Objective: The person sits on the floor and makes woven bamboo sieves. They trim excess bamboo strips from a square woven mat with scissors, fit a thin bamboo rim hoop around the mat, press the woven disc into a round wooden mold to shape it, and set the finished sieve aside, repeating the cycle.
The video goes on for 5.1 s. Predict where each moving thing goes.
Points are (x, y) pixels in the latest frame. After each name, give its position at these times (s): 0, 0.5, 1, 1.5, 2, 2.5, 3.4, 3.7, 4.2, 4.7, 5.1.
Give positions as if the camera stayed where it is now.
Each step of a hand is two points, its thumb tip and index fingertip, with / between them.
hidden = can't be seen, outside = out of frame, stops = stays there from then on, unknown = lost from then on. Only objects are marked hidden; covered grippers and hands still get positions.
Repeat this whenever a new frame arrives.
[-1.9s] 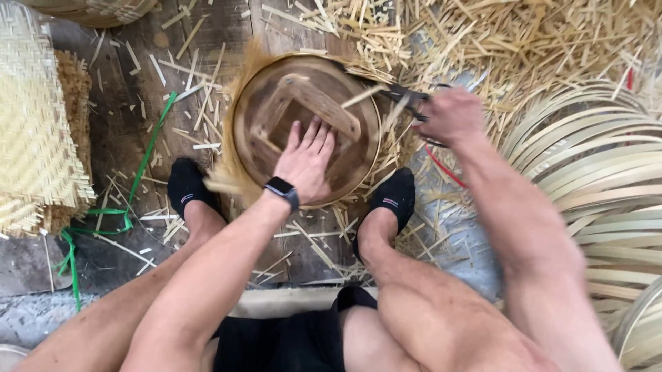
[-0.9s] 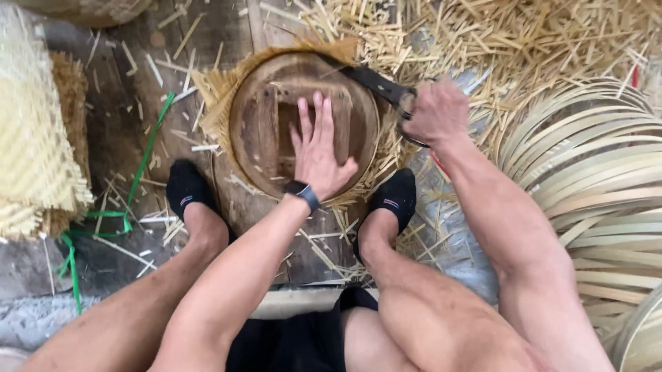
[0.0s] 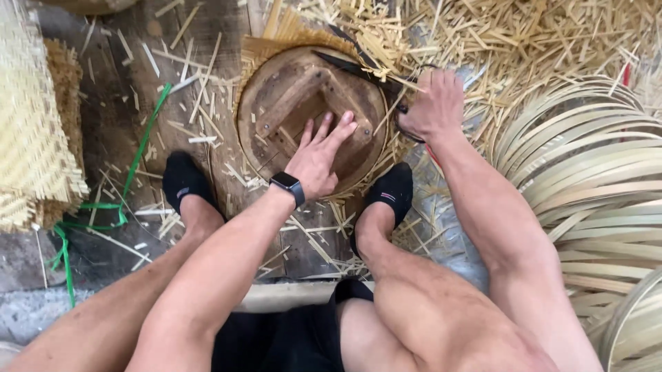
black scissors: (383, 76) (379, 72) (379, 77) (386, 68) (383, 65) (383, 68) (471, 36) stops
round wooden mold: (311, 121) (310, 117) (312, 122) (312, 120) (306, 120) (307, 125) (312, 130) (312, 128) (307, 117) (306, 122) (310, 99)
round woven bamboo sieve: (311, 119) (310, 115) (312, 120) (312, 119) (306, 120) (307, 125) (312, 129) (312, 127) (308, 115) (305, 120) (310, 97)
left hand: (326, 174)/(353, 124) (366, 137)/(322, 100) (362, 161)/(332, 109) (345, 180)/(338, 121) (323, 185)/(337, 133) (301, 185)/(334, 150) (335, 59)/(324, 66) (362, 63)/(348, 60) (283, 52)/(269, 49) (237, 117)/(232, 121) (255, 147)/(253, 149)
right hand: (413, 105)/(429, 93) (409, 101)/(425, 85) (416, 103)/(420, 84) (426, 86)/(428, 85) (408, 82)/(424, 78) (414, 91)/(427, 84) (381, 127)/(384, 125) (376, 121)/(380, 122) (376, 140)/(382, 135) (374, 146)/(379, 139) (378, 134)/(383, 128)

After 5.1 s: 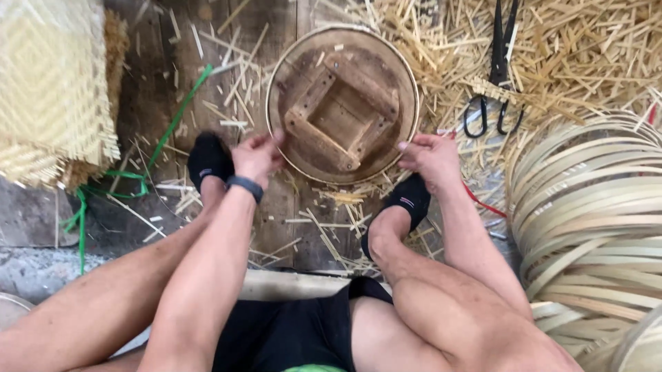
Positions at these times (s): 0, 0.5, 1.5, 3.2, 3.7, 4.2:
round wooden mold: (341, 106) (334, 98) (378, 112) (326, 91) stops
round woven bamboo sieve: (341, 104) (335, 95) (258, 1) outside outside hidden
square woven bamboo mat: (43, 81) (43, 81) (43, 81) (43, 81) (12, 79) (134, 40)
left hand: (282, 143)/(280, 145) (302, 160)/(297, 161) outside outside (79, 75)/(76, 74) (101, 64)/(54, 24)
right hand: (402, 147)/(407, 143) (394, 141)/(404, 136) (432, 130)/(396, 121) (397, 150)/(391, 163) (397, 151)/(390, 162) (441, 100)/(435, 77)

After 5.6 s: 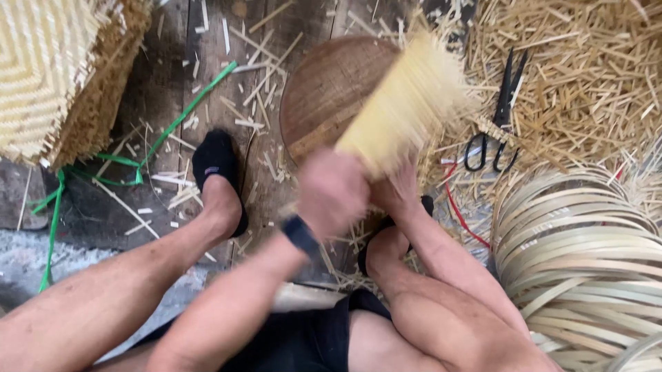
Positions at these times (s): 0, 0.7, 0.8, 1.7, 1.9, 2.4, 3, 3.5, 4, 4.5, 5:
square woven bamboo mat: (403, 103) (363, 102) (369, 106) (393, 171) stops
thin bamboo hoop: hidden hidden outside (626, 167) (601, 122) (465, 129) (420, 131) (399, 155) (389, 181) (401, 107) (379, 106)
left hand: (350, 164)/(353, 164) (296, 101)/(286, 86) (303, 99)/(285, 80) (463, 51)/(495, 49) (422, 52)/(452, 54) (320, 81)/(341, 112) (287, 65)/(317, 88) (301, 70)/(305, 103) (341, 79)/(321, 102) (272, 76)/(298, 87) (278, 82)/(284, 78)
right hand: (355, 159)/(366, 130) outside outside unknown

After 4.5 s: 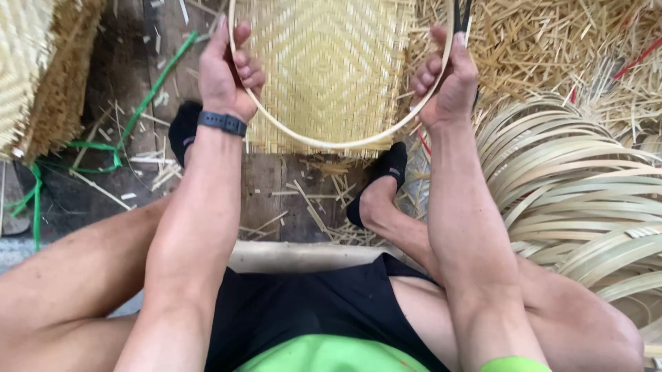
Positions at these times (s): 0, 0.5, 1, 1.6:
thin bamboo hoop: (340, 41) (324, 55) (314, 65) (316, 70)
left hand: (219, 25)/(245, 34) (228, 40)/(232, 37) (240, 64)/(231, 56) (241, 64)/(233, 60)
right hand: (461, 35)/(435, 38) (408, 58)/(411, 47) (390, 69)/(394, 60) (390, 72)/(393, 69)

